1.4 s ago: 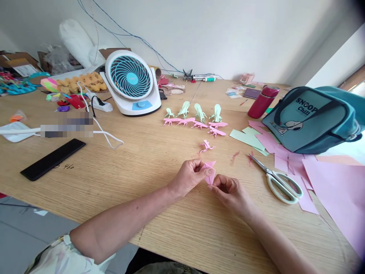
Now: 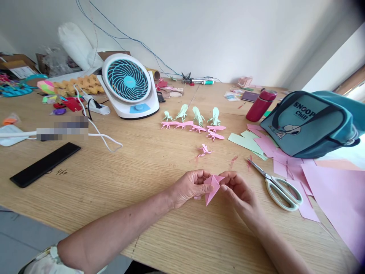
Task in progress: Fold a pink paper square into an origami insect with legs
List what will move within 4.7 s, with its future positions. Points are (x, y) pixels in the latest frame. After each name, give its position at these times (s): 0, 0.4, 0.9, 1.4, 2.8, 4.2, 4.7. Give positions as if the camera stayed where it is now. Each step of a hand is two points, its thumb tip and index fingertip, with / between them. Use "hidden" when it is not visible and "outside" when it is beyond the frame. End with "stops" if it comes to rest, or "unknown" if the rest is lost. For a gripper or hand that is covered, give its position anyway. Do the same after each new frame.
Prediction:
pink folded origami paper: (213, 187) (214, 196) (212, 188) (212, 206) (217, 210) stops
left hand: (219, 188)/(214, 184) (219, 190)/(220, 191) (219, 185)/(213, 185) (210, 202)/(215, 206) (214, 215)/(219, 217) (212, 206)/(217, 213) (216, 209)/(218, 215)
right hand: (221, 186)/(217, 181) (219, 193)/(218, 193) (215, 189)/(216, 188) (219, 208)/(217, 211) (224, 227)/(217, 223) (226, 218)/(226, 226) (226, 218)/(226, 226)

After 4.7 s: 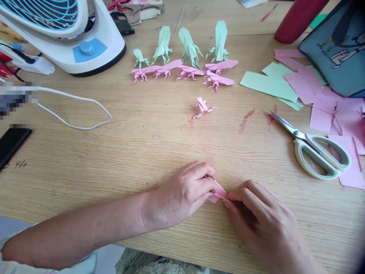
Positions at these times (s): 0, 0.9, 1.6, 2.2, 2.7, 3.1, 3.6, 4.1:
left hand: (218, 193)/(221, 197) (222, 191)/(217, 194) (221, 189)/(215, 191) (206, 200)/(221, 197) (205, 206)/(219, 196) (207, 205)/(222, 197) stops
right hand: (231, 199)/(231, 209) (242, 215)/(227, 203) (237, 215)/(224, 197) (235, 212)/(224, 200) (235, 214)/(224, 201) (235, 215)/(224, 200) (244, 215)/(231, 197) (245, 222)/(225, 204)

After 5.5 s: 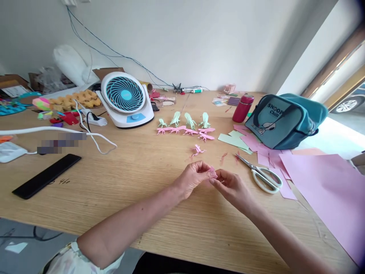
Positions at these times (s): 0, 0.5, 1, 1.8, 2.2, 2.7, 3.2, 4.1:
pink folded origami paper: (212, 174) (204, 182) (205, 181) (208, 180) (208, 178) stops
left hand: (219, 173)/(210, 174) (209, 172)/(205, 174) (205, 165)/(207, 174) (209, 173)/(210, 173) (205, 174)/(211, 171) (210, 176)/(209, 177) (209, 175)/(204, 176) (210, 178)/(208, 179)
right hand: (209, 180)/(210, 185) (202, 179)/(206, 187) (204, 178)/(207, 186) (208, 176)/(207, 179) (209, 176)/(206, 174) (208, 177)/(206, 177) stops

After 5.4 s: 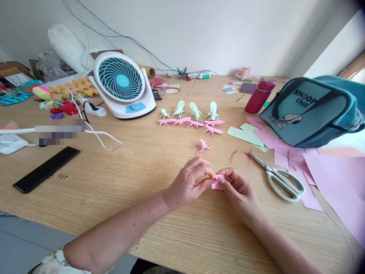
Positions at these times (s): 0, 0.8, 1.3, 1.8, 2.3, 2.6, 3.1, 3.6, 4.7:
left hand: (215, 179)/(214, 181) (216, 179)/(211, 182) (213, 175)/(208, 177) (217, 180)/(214, 177) (221, 183)/(213, 184) (219, 183)/(213, 184) (220, 183)/(211, 186) (223, 185)/(208, 186) (222, 184)/(213, 185)
right hand: (219, 178)/(216, 179) (217, 179)/(215, 182) (214, 181)/(212, 180) (211, 186)/(211, 190) (212, 188)/(214, 191) (211, 190)/(212, 191) (210, 191)/(213, 192) (211, 188)/(211, 193) (211, 187)/(213, 194)

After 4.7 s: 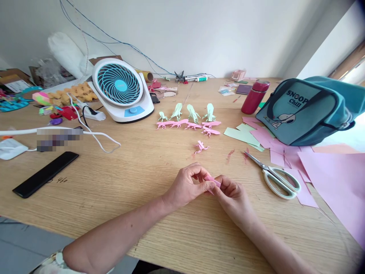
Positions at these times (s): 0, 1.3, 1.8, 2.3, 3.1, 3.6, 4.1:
pink folded origami paper: (213, 183) (210, 182) (208, 177) (210, 180) (213, 173) (214, 179) (210, 176)
left hand: (218, 183)/(210, 184) (215, 179)/(209, 180) (213, 177)/(206, 178) (213, 182)/(203, 182) (215, 176)/(211, 178) (214, 179)/(211, 184) (210, 172)/(205, 171)
right hand: (207, 186)/(210, 193) (209, 185)/(206, 189) (210, 185)/(205, 188) (218, 181)/(211, 193) (212, 185)/(218, 183) (214, 181)/(215, 180) (216, 179)/(215, 172)

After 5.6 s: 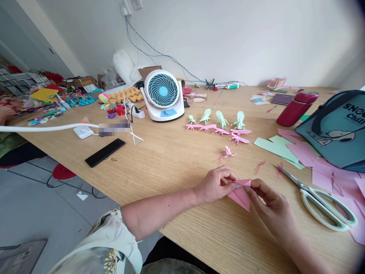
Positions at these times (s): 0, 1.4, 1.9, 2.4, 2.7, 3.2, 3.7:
pink folded origami paper: (241, 193) (239, 187) (233, 195) (233, 201) (233, 200) (235, 194) (234, 192)
left hand: (243, 187)/(237, 186) (243, 181)/(236, 183) (243, 189)/(240, 190) (241, 195)/(238, 195) (242, 190)/(237, 193) (243, 198)/(242, 183) (245, 198)/(243, 184)
right hand: (245, 190)/(241, 187) (249, 183)/(244, 187) (246, 193)/(240, 178) (243, 202)/(241, 199) (244, 202)/(242, 205) (244, 198)/(241, 200) (242, 198)/(240, 199)

